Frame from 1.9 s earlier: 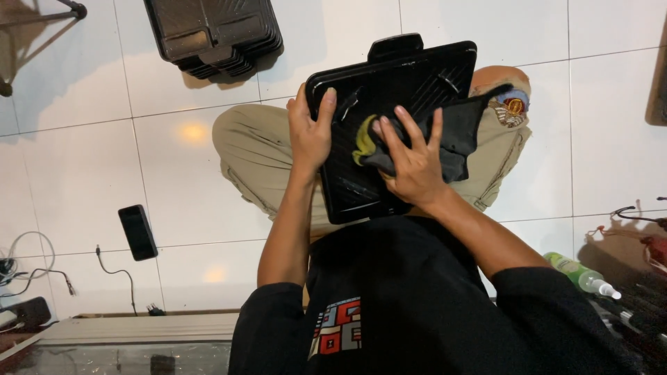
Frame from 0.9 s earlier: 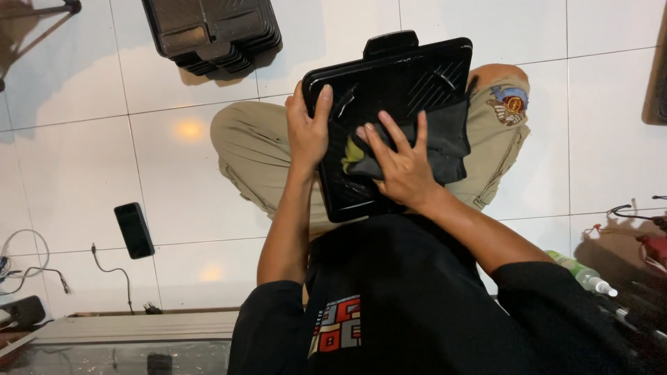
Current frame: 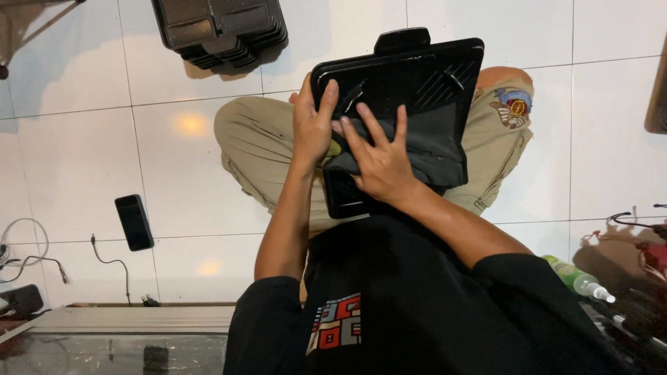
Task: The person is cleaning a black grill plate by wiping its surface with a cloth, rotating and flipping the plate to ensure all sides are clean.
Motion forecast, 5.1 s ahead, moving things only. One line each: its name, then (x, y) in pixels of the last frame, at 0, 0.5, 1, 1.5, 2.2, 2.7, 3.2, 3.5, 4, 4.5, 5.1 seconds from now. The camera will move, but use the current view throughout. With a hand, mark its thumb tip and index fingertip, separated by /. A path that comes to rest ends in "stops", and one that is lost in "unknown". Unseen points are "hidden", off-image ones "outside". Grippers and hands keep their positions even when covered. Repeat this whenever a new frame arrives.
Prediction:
black grill plate: (394, 122) (394, 122) (395, 123) (392, 124) (385, 129) (383, 141) (377, 146) (361, 125) (380, 124) (435, 132) (330, 45)
grey and yellow cloth: (406, 148) (399, 154) (396, 162) (398, 171) (387, 180) (426, 113) (429, 119) (480, 132) (456, 201) (446, 181) (439, 167)
left hand: (334, 85)/(335, 73) (333, 84)/(338, 77) (330, 85)/(335, 77) (330, 84)/(335, 78) (327, 89)/(330, 82) (347, 108)/(340, 92) (333, 121)/(331, 105) (299, 137)/(291, 123) (425, 187)/(418, 199) (293, 141)/(302, 137) (259, 125)/(269, 122)
right hand: (354, 160)/(345, 120) (342, 163)/(335, 125) (346, 170)/(340, 135) (365, 185)/(347, 149) (345, 189)/(326, 164) (399, 64)/(402, 42) (446, 95)/(444, 57) (533, 94)/(516, 76) (438, 132)/(437, 117) (544, 129)/(528, 122) (478, 99)/(480, 109)

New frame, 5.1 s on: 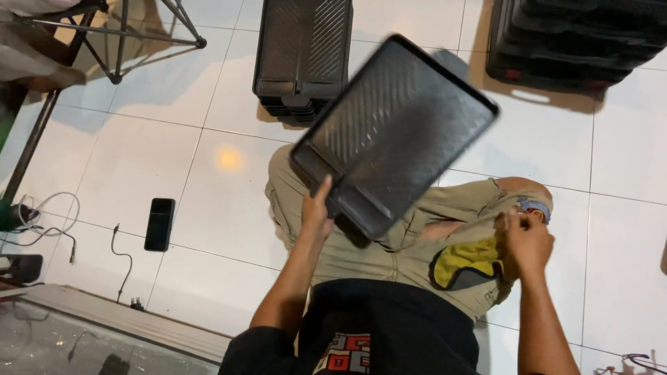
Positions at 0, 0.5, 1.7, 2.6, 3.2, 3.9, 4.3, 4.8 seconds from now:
black grill plate: (394, 139) (280, 47) (295, 43) (343, 64) stops
grey and yellow cloth: (469, 264) (462, 268) (463, 270) (650, 320) (651, 326) (652, 320) outside outside
left hand: (326, 181)/(333, 181) (265, 86)/(273, 89) (283, 96)/(272, 103) (315, 133)/(307, 143) (358, 168)/(346, 174) (364, 174)/(351, 174) (366, 180)/(354, 180) (402, 173)/(396, 170)
right hand: (515, 213)/(515, 223) (504, 215)/(510, 225) (507, 218)/(511, 224) outside outside outside outside outside

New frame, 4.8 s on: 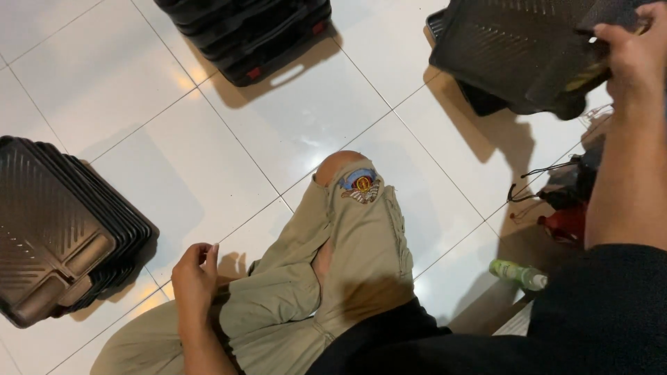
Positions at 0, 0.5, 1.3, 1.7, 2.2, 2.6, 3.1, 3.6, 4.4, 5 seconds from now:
grey and yellow cloth: (578, 92) (487, 112) (196, 176) (271, 178) (263, 192) (266, 209) (304, 213) (278, 212) (303, 192) (267, 189)
black grill plate: (526, 47) (382, 138) (259, 226) (260, 232) (266, 231) (272, 229) (265, 227) (266, 224) (264, 224) (251, 232)
left hand: (216, 249)/(210, 250) (220, 214)/(222, 190) (177, 199)/(217, 183) (189, 206)/(212, 184) (171, 215)/(207, 184) (172, 223)/(212, 195) (181, 213)/(208, 194) (183, 213)/(213, 194) (176, 221)/(210, 197) (186, 221)/(217, 204)
right hand: (604, 27)/(641, 6) (508, 58)/(501, 3) (200, 176)/(214, 140) (250, 189)/(244, 186) (236, 214)/(231, 210) (205, 219)/(194, 211) (274, 217)/(267, 201) (269, 216)/(265, 178) (315, 146)/(291, 126) (249, 123)/(234, 105)

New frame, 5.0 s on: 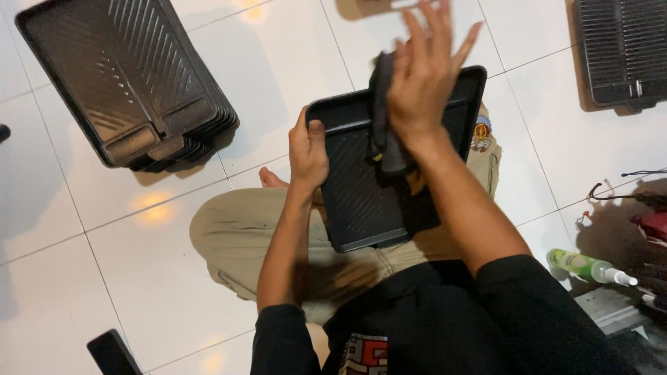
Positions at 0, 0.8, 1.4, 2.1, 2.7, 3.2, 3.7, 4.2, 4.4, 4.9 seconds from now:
grey and yellow cloth: (388, 120) (400, 119) (422, 119) (396, 122) (409, 123) (402, 125) (352, 153) (359, 180) (349, 159) (340, 159)
black grill plate: (391, 158) (387, 155) (384, 154) (389, 150) (383, 143) (367, 131) (360, 134) (359, 131) (372, 140) (367, 146)
left hand: (316, 123)/(334, 117) (300, 121)/(328, 120) (307, 121)/(335, 116) (305, 118)/(333, 111) (302, 118)/(318, 101) (275, 104)/(304, 102) (268, 104)/(296, 77) (261, 99)/(291, 74) (273, 110)/(302, 82) (247, 121)/(290, 93)
right hand: (406, 38)/(402, 10) (371, 148)/(379, 114) (391, 127)/(421, 92) (360, 149)/(394, 102) (389, 115)/(439, 66) (368, 151)/(393, 114) (321, 176)/(328, 128) (316, 208)/(314, 160) (292, 175)/(301, 123) (282, 189)/(281, 129)

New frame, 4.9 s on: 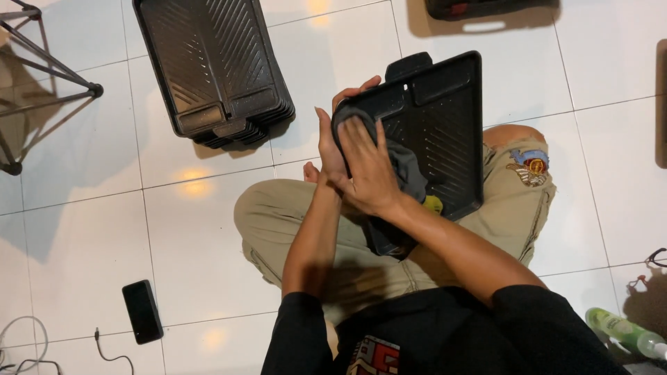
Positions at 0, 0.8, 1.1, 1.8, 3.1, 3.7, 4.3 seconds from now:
grey and yellow cloth: (388, 161) (411, 210) (408, 172) (415, 158) (388, 195) (413, 155) (421, 162)
black grill plate: (417, 151) (403, 157) (405, 153) (410, 144) (412, 143) (414, 132) (415, 133)
left hand: (313, 111)/(357, 91) (316, 105)/(342, 92) (320, 102)/(349, 86) (328, 102)/(359, 86) (337, 98)/(354, 84) stops
right hand: (330, 178)/(339, 125) (364, 240)/(360, 200) (376, 157)/(376, 131) (405, 141)/(406, 115) (353, 199)/(359, 162) (400, 139)/(420, 110) (419, 138)/(427, 110)

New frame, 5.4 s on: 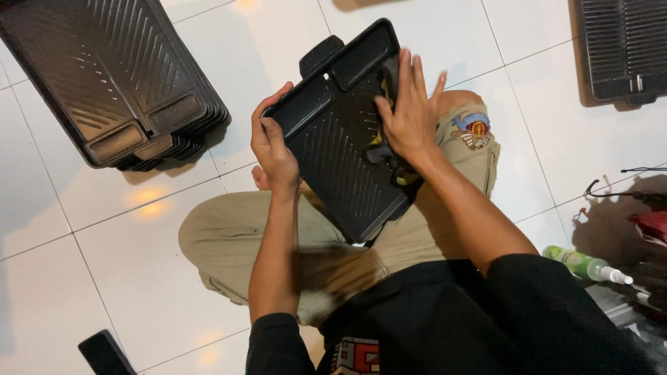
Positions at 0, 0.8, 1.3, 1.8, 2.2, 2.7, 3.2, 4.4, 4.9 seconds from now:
grey and yellow cloth: (391, 130) (394, 120) (399, 134) (418, 79) (446, 46) (377, 123) (358, 160) (463, 127) (419, 163)
black grill plate: (349, 133) (346, 135) (323, 130) (295, 97) (385, 122) (366, 151) (363, 136) stops
left hand: (265, 118)/(280, 95) (261, 119)/(278, 96) (228, 120)/(241, 95) (174, 150)/(178, 116) (193, 134)/(208, 117) (334, 107)/(340, 91) (298, 102)/(312, 92) (296, 99)/(310, 96) (295, 98)/(306, 88)
right hand: (379, 95)/(408, 54) (330, 95)/(324, 78) (382, 113)/(383, 93) (395, 93)/(411, 79) (463, 45)/(457, 10) (389, 93)/(385, 77) (383, 143)/(388, 127) (534, 83)/(516, 91) (465, 80)/(439, 107)

